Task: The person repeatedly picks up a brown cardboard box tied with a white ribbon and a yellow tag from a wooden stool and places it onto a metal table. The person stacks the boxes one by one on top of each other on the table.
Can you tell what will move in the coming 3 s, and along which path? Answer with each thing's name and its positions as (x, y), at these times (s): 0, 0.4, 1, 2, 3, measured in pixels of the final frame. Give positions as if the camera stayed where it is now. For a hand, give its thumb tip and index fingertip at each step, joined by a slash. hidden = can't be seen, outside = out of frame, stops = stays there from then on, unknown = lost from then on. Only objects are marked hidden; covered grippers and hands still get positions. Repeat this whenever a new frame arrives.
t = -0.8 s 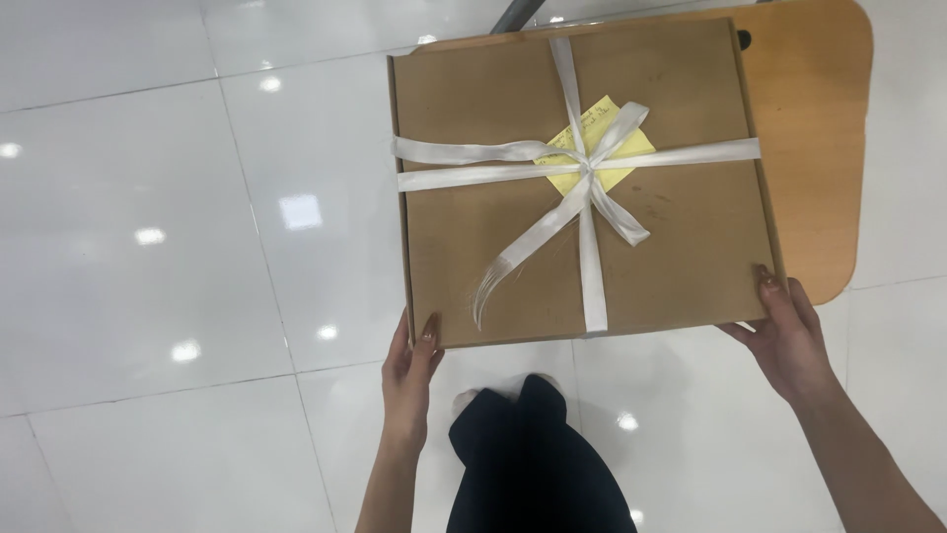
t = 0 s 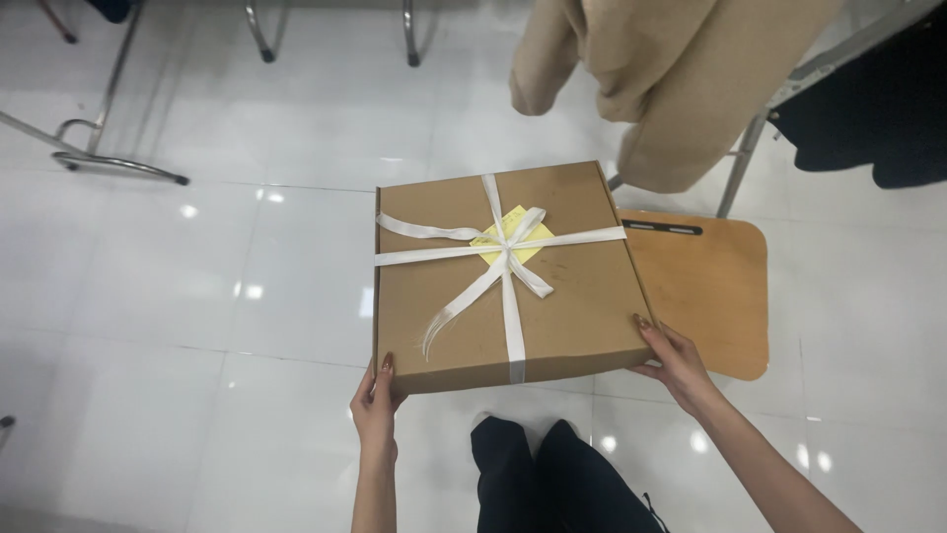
brown cardboard box with white ribbon and yellow tag: (509, 269) (319, 216) outside outside outside
left hand: (388, 365)/(390, 351) (181, 359)/(193, 340) outside outside outside
right hand: (644, 325)/(629, 319) (493, 248)/(487, 244) outside outside outside

